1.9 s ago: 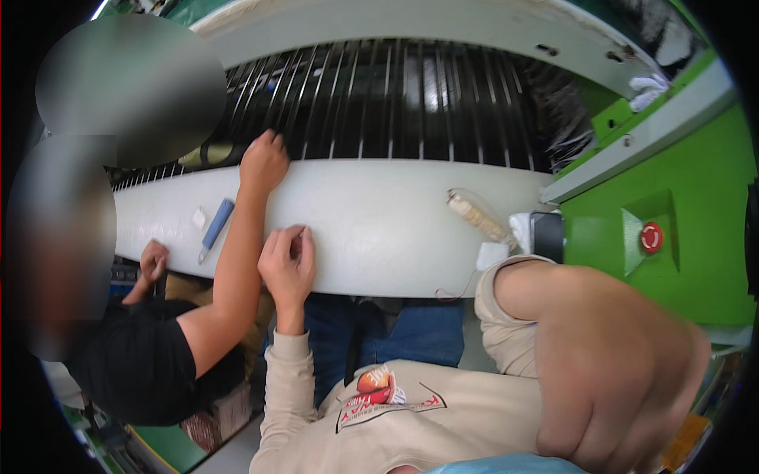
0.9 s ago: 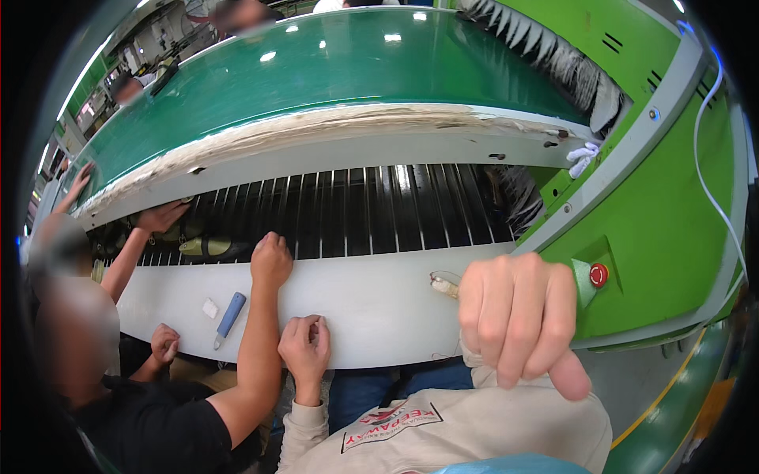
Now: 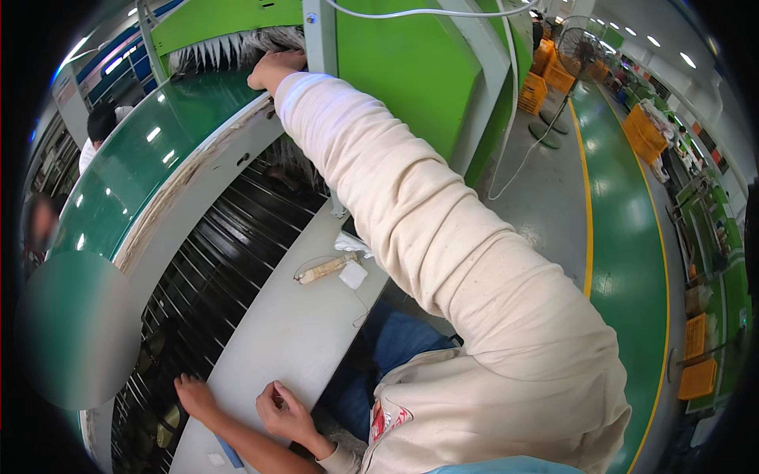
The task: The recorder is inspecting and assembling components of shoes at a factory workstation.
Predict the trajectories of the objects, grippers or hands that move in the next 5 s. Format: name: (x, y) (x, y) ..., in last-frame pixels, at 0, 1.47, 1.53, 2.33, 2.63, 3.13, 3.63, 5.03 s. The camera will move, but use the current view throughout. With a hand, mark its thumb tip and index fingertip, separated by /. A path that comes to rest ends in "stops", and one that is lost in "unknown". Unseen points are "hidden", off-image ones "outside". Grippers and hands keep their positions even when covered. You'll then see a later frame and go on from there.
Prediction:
black rubber shoe sole: hidden (152, 202) (181, 282) (273, 352) (252, 359) (248, 351) (197, 343) (227, 356)
left hand: (276, 385)/(276, 387) (229, 392)/(214, 367) (191, 423)/(176, 354) (263, 350)/(243, 341) (232, 356)/(223, 352) (231, 352)/(225, 348) (208, 360)/(214, 361) (214, 358)/(208, 355)
right hand: (255, 80)/(273, 50) (174, 115)/(162, 104) (154, 189)/(132, 189) unknown

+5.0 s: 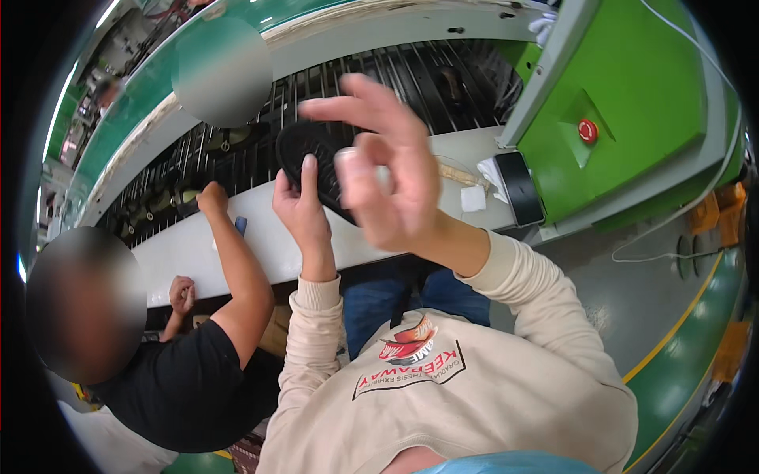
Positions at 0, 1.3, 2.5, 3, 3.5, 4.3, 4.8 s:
black rubber shoe sole: (323, 169) (367, 198) (360, 202) (357, 202) stops
glossy black shoe upper on green last: (452, 89) (452, 89) (412, 97) (246, 159) (221, 197) (317, 192) (286, 210)
left hand: (310, 161)/(307, 156) (327, 150)/(333, 146) (331, 172)/(317, 162) (263, 158)/(291, 139) (240, 190)/(279, 169) (294, 179)/(309, 180) (288, 194)/(300, 192)
right hand: (357, 159)/(346, 84) (360, 142)/(360, 136) (440, 88)/(431, 84) (377, 97)/(338, 42) (378, 126)/(356, 97) (182, 331)/(127, 355) outside

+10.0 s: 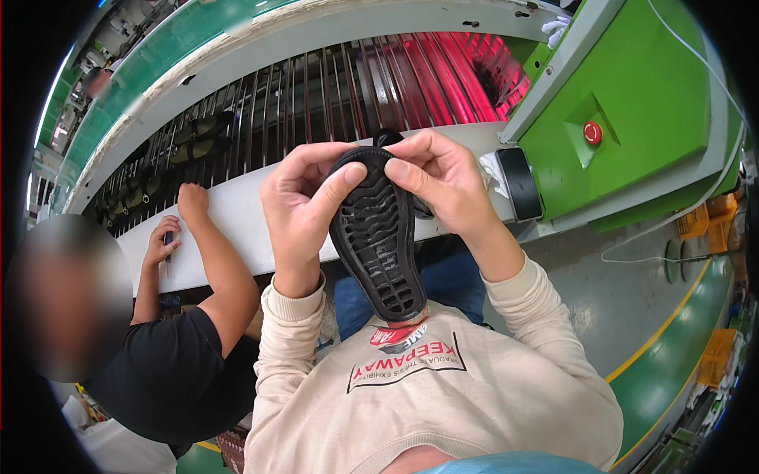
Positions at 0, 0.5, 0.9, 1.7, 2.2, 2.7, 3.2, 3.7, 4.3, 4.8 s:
black rubber shoe sole: (377, 231) (364, 177) (353, 185) (345, 201) (344, 201) (332, 190) (323, 181) (324, 189) (331, 193) (331, 196)
glossy black shoe upper on green last: (397, 160) (397, 160) (397, 160) (410, 182) (407, 188) (382, 182) (353, 209) (352, 216) (384, 234) (381, 234)
left hand: (359, 167)/(350, 146) (337, 132)/(330, 125) (321, 134)/(313, 131) (280, 130)/(318, 125) (290, 122)/(334, 121) (332, 143)/(325, 120) (372, 193)/(339, 140) (376, 178)/(331, 135) (310, 179)/(328, 139) (321, 182)/(331, 142)
right hand: (394, 169)/(388, 156) (550, 88)/(479, 31) (402, 175)/(431, 124) (429, 212)/(459, 169) (424, 213)/(460, 170) (411, 229)/(447, 176) (389, 279)/(411, 217) (386, 278)/(405, 213) (394, 271)/(436, 225) (395, 271)/(436, 224)

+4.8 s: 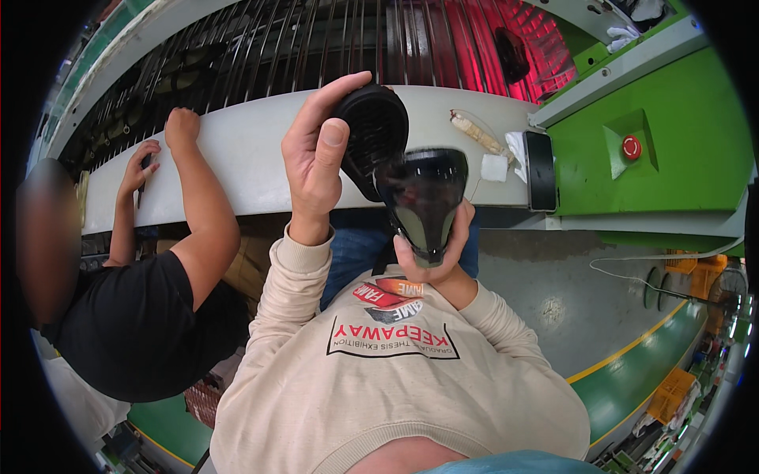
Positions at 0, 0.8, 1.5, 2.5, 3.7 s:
black rubber shoe sole: (371, 136) (342, 130) (343, 127) (342, 128) (457, 70)
glossy black shoe upper on green last: (423, 201) (390, 177) hidden (384, 176) (462, 152)
left hand: (340, 118)/(359, 75) (405, 128)/(364, 71) (405, 120)/(366, 69) (385, 145)/(354, 78) (495, 107)/(487, 33)
right hand: (396, 234)/(455, 193) (389, 240)/(429, 178) unknown

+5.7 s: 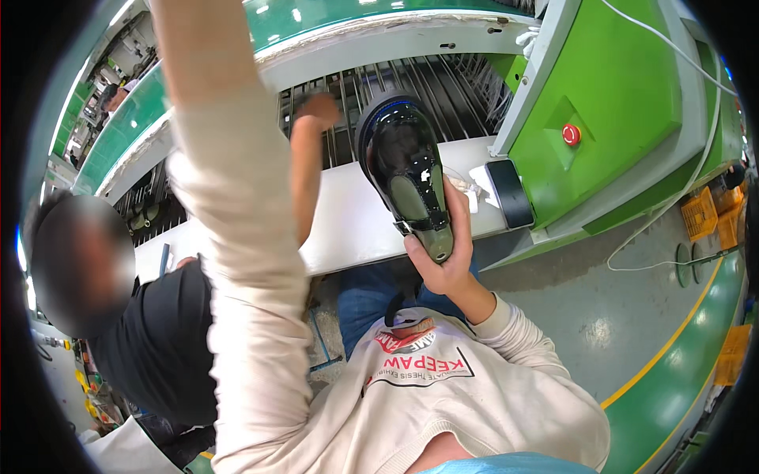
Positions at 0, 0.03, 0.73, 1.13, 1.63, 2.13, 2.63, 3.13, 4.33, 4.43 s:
black rubber shoe sole: (366, 136) (345, 143) (324, 141) (323, 127) (324, 129) (325, 129) (368, 166) (391, 166) (389, 178) (388, 176)
glossy black shoe upper on green last: (408, 175) (391, 180) (370, 183) (369, 171) (373, 178) (376, 181) (412, 167) (439, 170) (429, 185) (426, 187)
right hand: (418, 235)/(453, 177) (409, 238)/(441, 179) (385, 238)/(405, 177) (386, 230)/(407, 168) (387, 237)/(411, 171) (389, 242)/(417, 171) (415, 232)/(428, 171) (445, 220)/(437, 183) (433, 243)/(439, 192) (429, 245)/(442, 188)

